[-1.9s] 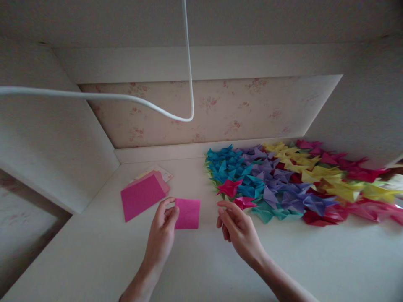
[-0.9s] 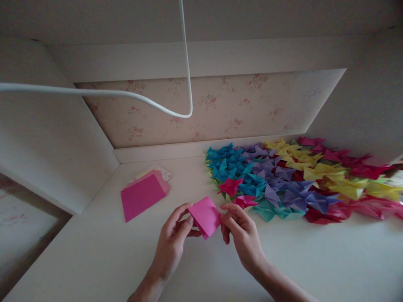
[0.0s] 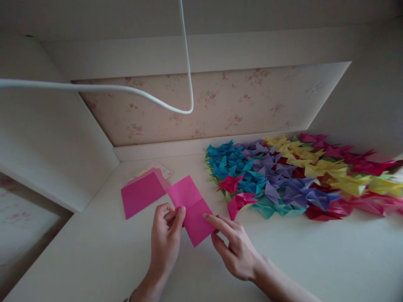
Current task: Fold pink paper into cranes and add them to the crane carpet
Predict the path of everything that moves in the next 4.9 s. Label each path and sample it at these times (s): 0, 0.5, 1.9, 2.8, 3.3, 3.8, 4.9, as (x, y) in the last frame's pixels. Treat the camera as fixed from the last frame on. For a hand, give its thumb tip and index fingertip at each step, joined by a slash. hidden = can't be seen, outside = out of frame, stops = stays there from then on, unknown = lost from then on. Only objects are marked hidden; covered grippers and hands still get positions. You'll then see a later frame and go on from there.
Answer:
folded pink origami paper: (192, 210) (199, 200) (200, 204) stops
left hand: (184, 207)/(175, 211) (197, 218)/(196, 211) (201, 217)/(195, 209) (200, 218)/(201, 211) (197, 216)/(193, 205) (196, 215)/(195, 208) (197, 214)/(182, 195)
right hand: (215, 234)/(201, 217) (214, 220)/(209, 219) (218, 210)/(221, 215) (219, 210)/(221, 215) (217, 211)/(215, 207) (215, 213)/(210, 209) (216, 212)/(211, 211)

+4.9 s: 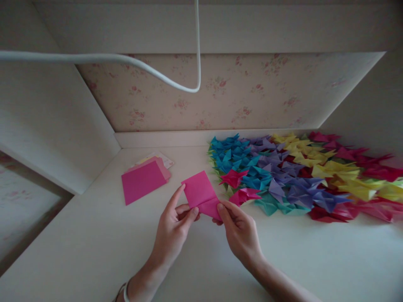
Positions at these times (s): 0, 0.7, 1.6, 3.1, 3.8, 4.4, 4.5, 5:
folded pink origami paper: (202, 195) (200, 201) (207, 209) (204, 208) (187, 192) (204, 214) (203, 214) (204, 200)
left hand: (198, 206)/(183, 185) (201, 208)/(202, 215) (203, 213)/(203, 227) (203, 213)/(204, 228) (188, 198)/(187, 208) (189, 207)/(193, 200) (192, 207)/(194, 199) (192, 203)/(192, 198)
right hand: (218, 205)/(212, 204) (216, 206)/(210, 209) (202, 221)/(207, 206) (205, 217)/(207, 215) (214, 206)/(214, 204) (211, 227)/(216, 203) (211, 228)/(206, 211) (212, 220)/(205, 221)

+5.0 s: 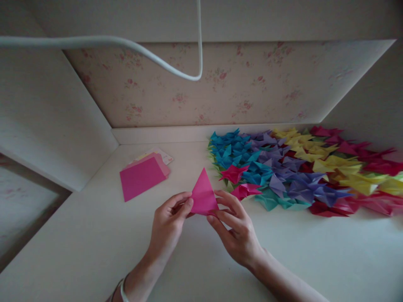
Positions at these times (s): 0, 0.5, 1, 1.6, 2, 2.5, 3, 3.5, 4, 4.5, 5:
folded pink origami paper: (203, 196) (206, 193) (205, 195) (205, 198) (203, 197) (205, 199) (202, 197) (193, 195) (207, 209) (207, 216) (207, 220)
left hand: (192, 199)/(192, 194) (201, 206)/(202, 202) (197, 203)/(193, 197) (199, 202)/(196, 195) (199, 204)/(198, 200) (200, 205)/(199, 202) (197, 202)/(195, 199) (186, 196)/(183, 190) (206, 209)/(205, 206) (212, 219)/(208, 203) (217, 230)/(212, 203)
right hand: (212, 217)/(205, 217) (220, 203)/(217, 208) (218, 205)/(218, 209) (217, 204)/(214, 201) (217, 206)/(212, 199) (212, 210)/(212, 196) (206, 211)/(211, 200) (217, 202)/(214, 199) (210, 209)/(203, 200) (211, 212)/(208, 201) (209, 217)/(209, 204)

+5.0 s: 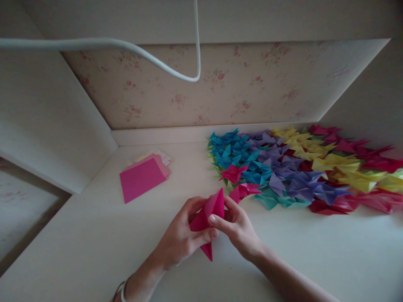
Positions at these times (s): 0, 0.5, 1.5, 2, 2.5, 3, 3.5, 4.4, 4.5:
folded pink origami paper: (207, 220) (207, 215) (222, 223) (227, 228) (214, 222) (218, 233) (223, 239) (204, 224) (205, 228)
left hand: (218, 230)/(212, 203) (210, 218)/(206, 197) (210, 219)/(212, 208) (212, 219)/(213, 215) (198, 204)/(200, 207) (205, 210)/(208, 209) (207, 213)/(212, 210) (190, 200)/(195, 200) (193, 203)/(198, 202)
right hand: (209, 217)/(210, 204) (216, 211)/(216, 193) (212, 215)/(225, 187) (212, 219)/(226, 187) (211, 221)/(225, 196) (214, 216)/(219, 198) (213, 215)/(213, 222) (213, 214)/(205, 214) (208, 217)/(205, 217)

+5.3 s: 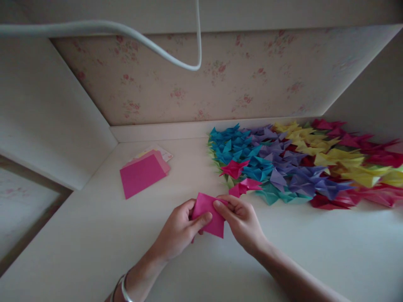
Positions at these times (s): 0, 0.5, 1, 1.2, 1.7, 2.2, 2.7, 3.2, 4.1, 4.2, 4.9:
folded pink origami paper: (210, 215) (209, 212) (211, 230) (207, 226) (201, 219) (200, 218) (203, 212) (206, 210) (209, 208) stops
left hand: (212, 212)/(208, 218) (199, 199)/(199, 219) (208, 208)/(213, 213) (203, 204)/(206, 211) (195, 195)/(197, 200) (198, 196)/(199, 195) (197, 197)/(203, 196) (211, 221)/(210, 201) (215, 231)/(213, 205) (215, 231)/(213, 206) (204, 223)/(210, 204)
right hand: (213, 202)/(212, 207) (215, 199)/(215, 213) (210, 206)/(211, 221) (211, 204)/(211, 223) (211, 205)/(202, 210) (207, 227)/(201, 203) (215, 210)/(209, 204) (220, 203)/(216, 203) (218, 202)/(219, 208) (218, 201)/(219, 208) (215, 206)/(216, 210)

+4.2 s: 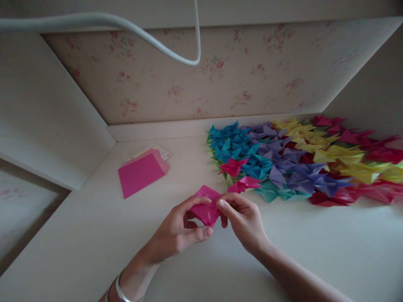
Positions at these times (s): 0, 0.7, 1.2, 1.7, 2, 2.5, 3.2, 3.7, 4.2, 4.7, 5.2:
folded pink origami paper: (207, 206) (205, 204) (203, 206) (204, 205) (205, 205) (202, 202) (200, 212) (208, 213) (209, 215) (206, 223) (205, 229)
left hand: (214, 230)/(211, 204) (203, 222)/(209, 202) (202, 212)/(208, 203) (199, 208)/(208, 200) (201, 216)/(210, 202) (201, 210)/(207, 202) (204, 205)/(210, 214) (204, 205)/(211, 203) (202, 207)/(204, 193) (202, 206)/(201, 204) (199, 202)/(200, 212)
right hand: (217, 200)/(218, 207) (213, 204)/(214, 209) (218, 202)/(212, 209) (208, 214)/(211, 191) (210, 210)/(211, 194) (211, 214)/(208, 204) (211, 206)/(207, 210) (215, 201)/(213, 208) (215, 203)/(218, 213) (210, 211)/(210, 208) (206, 210)/(206, 204)

